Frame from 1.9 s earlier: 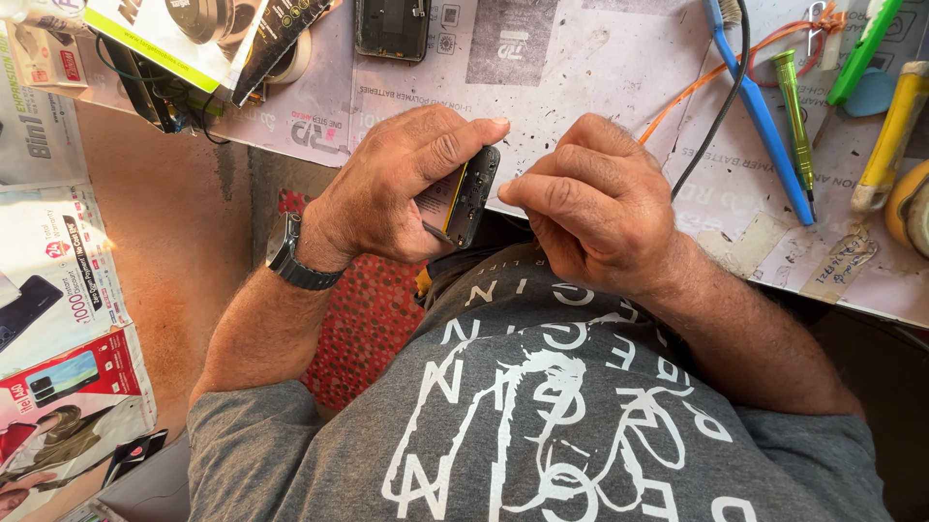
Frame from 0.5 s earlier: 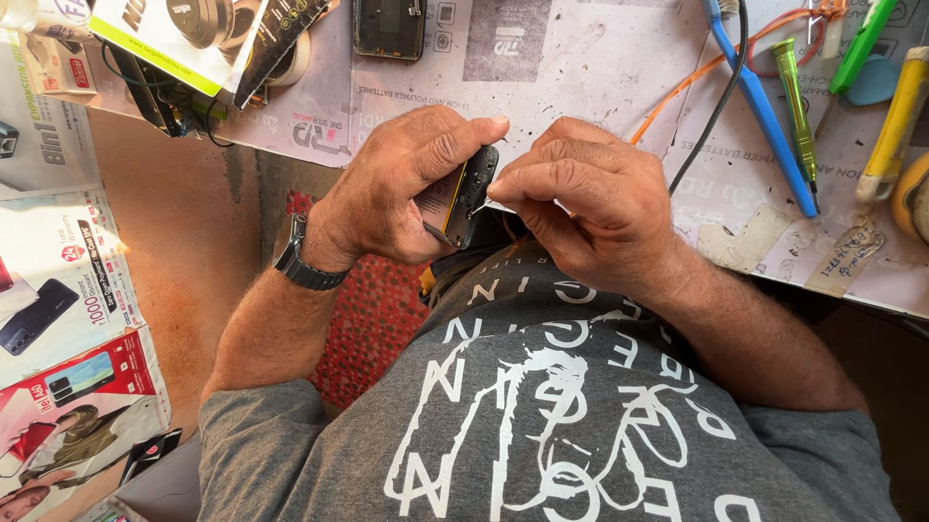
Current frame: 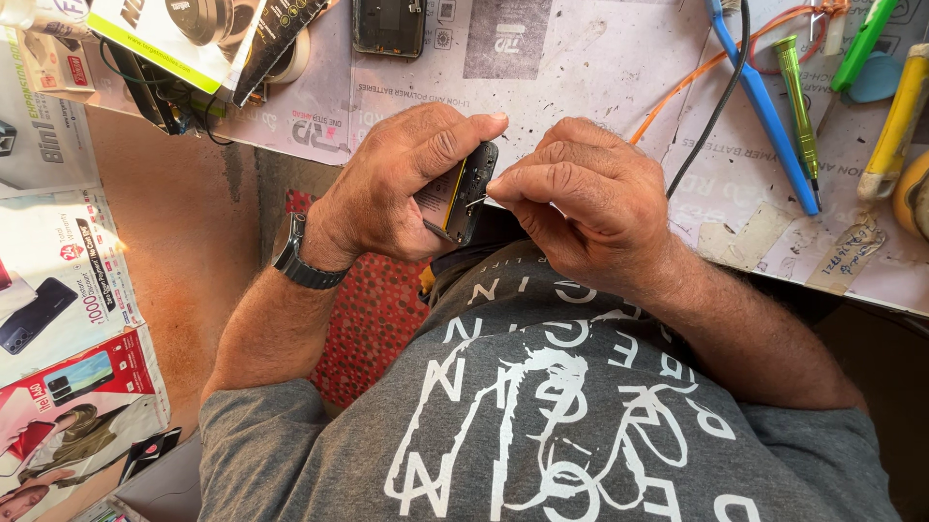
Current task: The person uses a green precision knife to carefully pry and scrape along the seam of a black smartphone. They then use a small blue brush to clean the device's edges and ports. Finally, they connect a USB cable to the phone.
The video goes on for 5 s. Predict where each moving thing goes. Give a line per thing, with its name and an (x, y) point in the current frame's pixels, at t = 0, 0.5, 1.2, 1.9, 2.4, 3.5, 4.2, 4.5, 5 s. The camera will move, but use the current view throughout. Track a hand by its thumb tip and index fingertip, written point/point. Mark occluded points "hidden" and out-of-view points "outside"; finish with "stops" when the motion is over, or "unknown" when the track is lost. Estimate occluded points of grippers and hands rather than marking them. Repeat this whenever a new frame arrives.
black smartphone: (466, 193) (468, 191) (476, 196) (480, 199) (481, 207) (486, 211) (484, 216) (484, 214) (488, 200)
metal pin on orange string: (480, 200) (479, 203) (490, 185) (496, 188) stops
left hand: (476, 205)/(505, 117) (483, 210)/(505, 117) (484, 220)/(520, 130) (474, 225)/(523, 137) (478, 230)/(525, 144) (491, 230)/(532, 149) (490, 238)/(523, 167) (489, 237)/(527, 162) (489, 222)/(532, 139)
right hand: (494, 199)/(501, 187) (494, 199)/(493, 189) (511, 187)/(551, 163) (517, 192)/(564, 179) (512, 196)/(561, 169) (515, 197)/(576, 171) (509, 200)/(572, 165) (508, 199)/(576, 162) (513, 195)/(579, 170)

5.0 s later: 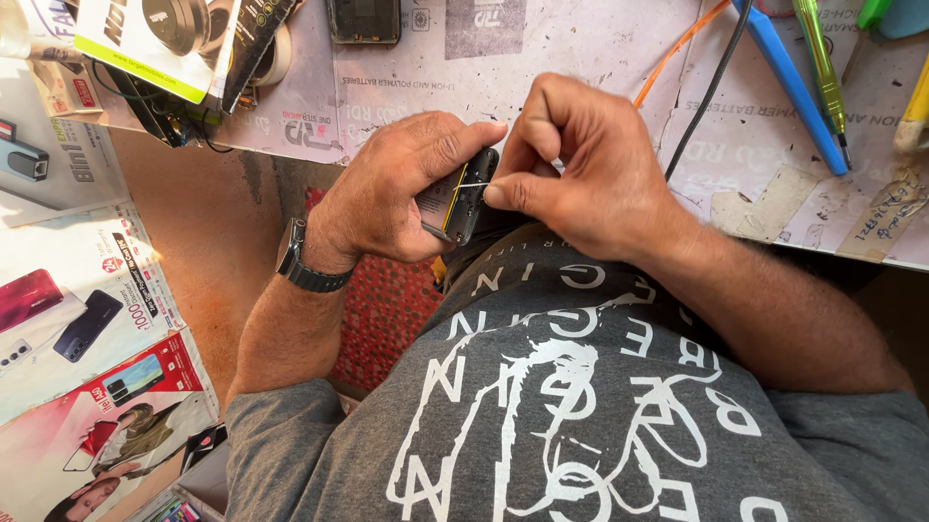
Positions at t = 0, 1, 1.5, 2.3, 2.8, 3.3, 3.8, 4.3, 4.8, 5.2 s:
black smartphone: (466, 196) (459, 208) (460, 210) (460, 209) (457, 208) (456, 205) (455, 205) (449, 206) (447, 196) (444, 184)
metal pin on orange string: (476, 184) (475, 191) (476, 188) (477, 187) (474, 192) (470, 190) (473, 190) (539, 161) (486, 194) (468, 191)
left hand: (472, 217)/(502, 127) (476, 225)/(498, 146) (475, 228)/(500, 144) (469, 216)/(497, 137) (470, 217)/(498, 135) (462, 200)/(496, 130) (465, 205)/(494, 128) (462, 191)/(489, 132) (458, 185)/(465, 113) (447, 173)/(444, 96)
right hand: (490, 187)/(551, 156) (485, 194)/(550, 149) (487, 194)/(555, 159) (492, 190)/(556, 156) (490, 194)/(555, 160) (487, 194)/(551, 169) (494, 191)/(554, 163) (547, 169)/(564, 158) (504, 201)/(527, 182) (485, 187)/(518, 192)

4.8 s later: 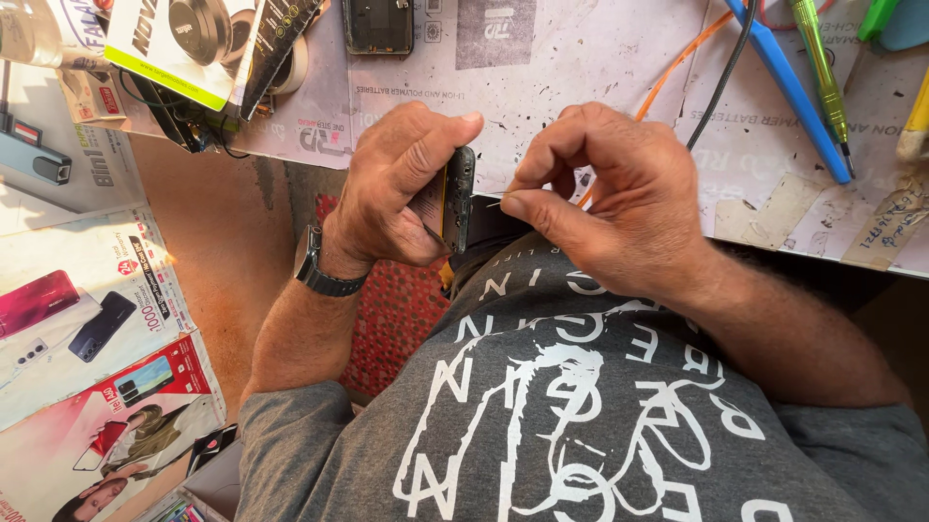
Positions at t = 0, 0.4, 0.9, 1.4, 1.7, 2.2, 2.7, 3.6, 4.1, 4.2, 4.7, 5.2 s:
black smartphone: (456, 200) (452, 188) (450, 184) (450, 146) (436, 134) (457, 139) (487, 137) (470, 150) (483, 152) (482, 148) stops
metal pin on orange string: (493, 199) (476, 195) (467, 194) (555, 103) (486, 69) stops
green precision knife: (880, 13) (880, 13) (880, 13) (880, 13) (880, 13) outside outside (751, 216) (687, 249) (688, 249) (679, 230) (667, 239)
left hand: (467, 190)/(474, 120) (456, 177)/(453, 103) (466, 176)/(447, 102) (466, 149)/(442, 57) (458, 134)/(424, 36) (468, 133)/(451, 36) (487, 138)/(480, 30) (499, 146)/(448, 46) (517, 146)/(459, 48) (522, 144)/(456, 47) (541, 150)/(454, 58) (530, 135)/(452, 56)
right hand: (511, 205)/(534, 186) (492, 191)/(525, 196) (484, 194)/(511, 200) (573, 100)/(565, 83) (899, 5)/outside outside outside (654, 222)/(687, 168) (608, 219)/(576, 174) (608, 211)/(580, 176) (562, 192)/(592, 162) (559, 190)/(584, 166)

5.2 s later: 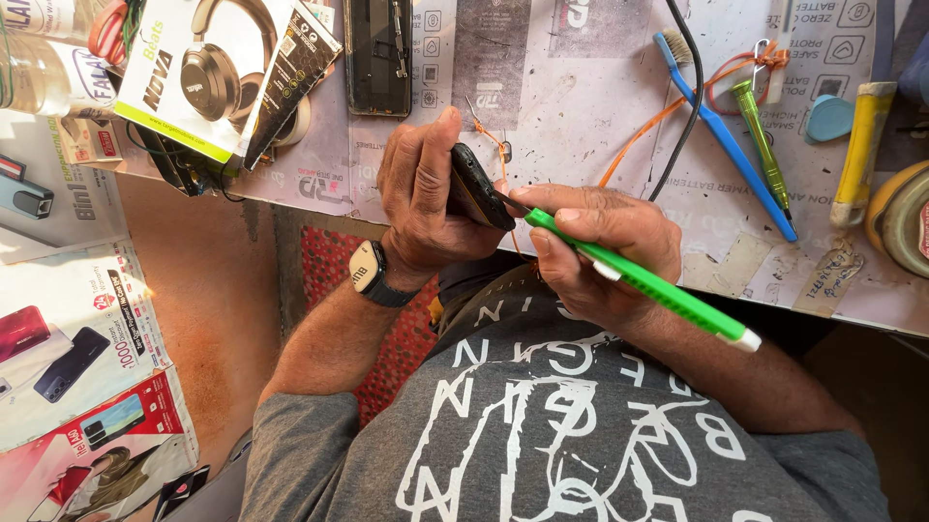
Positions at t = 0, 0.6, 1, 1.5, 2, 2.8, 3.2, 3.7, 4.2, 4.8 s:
green precision knife: (636, 276) (611, 301) (616, 305) (626, 285) (635, 298) (627, 288) (620, 292) (611, 298) (600, 310) (613, 307)
left hand: (517, 178)/(452, 111) (512, 177)/(446, 115) (519, 183)/(454, 121) (511, 181)/(465, 124) (497, 178)/(453, 123) (494, 179)/(440, 125) (490, 178)/(437, 129) (489, 178)/(437, 133) (491, 178)/(440, 138) (498, 180)/(446, 136)
right hand: (543, 228)/(565, 210) (518, 230)/(554, 225) (524, 231)/(556, 229) (530, 219)/(555, 217) (534, 238)/(564, 227) (527, 237)/(554, 224) (519, 239)/(556, 227) (515, 240)/(550, 229) (511, 250)/(539, 244) (515, 243)/(555, 238)

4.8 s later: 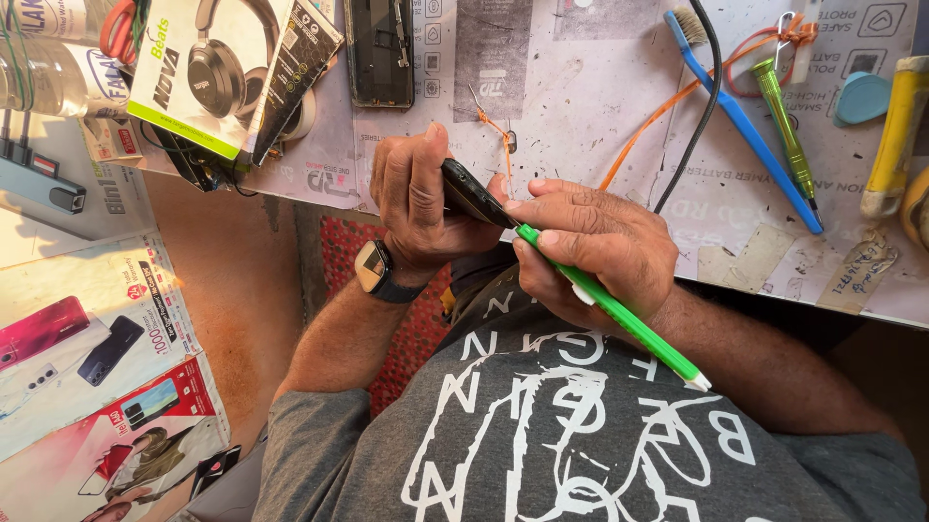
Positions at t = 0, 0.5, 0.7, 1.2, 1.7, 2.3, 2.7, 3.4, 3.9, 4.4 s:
green precision knife: (610, 304) (610, 302) (608, 302) (610, 294) (613, 292) (617, 292) (609, 292) (624, 288) (623, 280) (620, 282)
right hand: (514, 237)/(552, 231) (513, 237)/(552, 230) (515, 234)/(553, 227) (513, 231)/(552, 227) (516, 228)/(558, 222) (516, 233)/(560, 224) (515, 222)/(557, 222) (523, 222)/(568, 212) (521, 224)/(564, 210) (518, 224)/(558, 213)

